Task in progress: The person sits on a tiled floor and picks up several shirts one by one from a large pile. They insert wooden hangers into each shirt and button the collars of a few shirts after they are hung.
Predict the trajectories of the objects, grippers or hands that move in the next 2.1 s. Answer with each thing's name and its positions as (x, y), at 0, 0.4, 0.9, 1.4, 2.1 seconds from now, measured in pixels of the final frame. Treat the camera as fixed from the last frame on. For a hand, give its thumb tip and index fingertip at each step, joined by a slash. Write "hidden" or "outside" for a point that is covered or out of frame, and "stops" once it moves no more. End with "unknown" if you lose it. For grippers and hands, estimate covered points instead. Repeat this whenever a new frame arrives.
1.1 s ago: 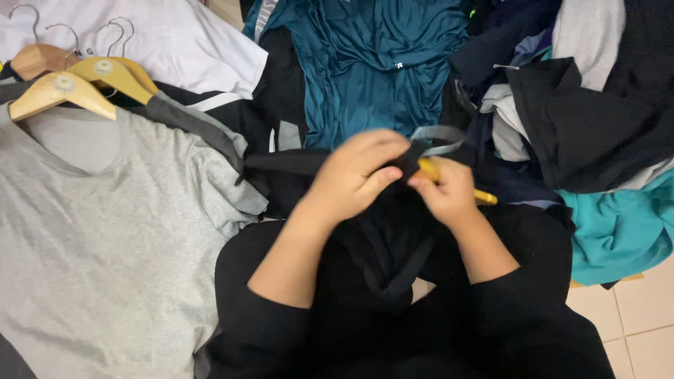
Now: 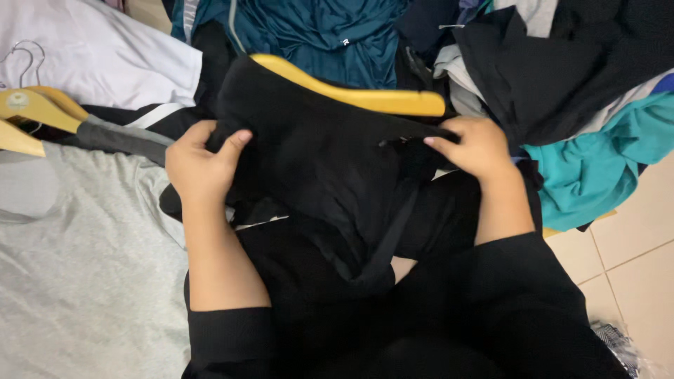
black shirt with white logo: (332, 174) (345, 178) (348, 191) (334, 160) (356, 90)
yellow wooden hanger: (269, 65) (305, 80) (307, 95) (431, 33) hidden
left hand: (250, 139)/(230, 137) (273, 138)/(244, 137) (275, 143)/(248, 142) (173, 121)/(137, 116) (210, 245)/(204, 212)
right hand: (430, 146)/(438, 142) (422, 154)/(434, 149) (428, 131)/(428, 121) (462, 112)/(473, 104) (534, 18)/(512, 4)

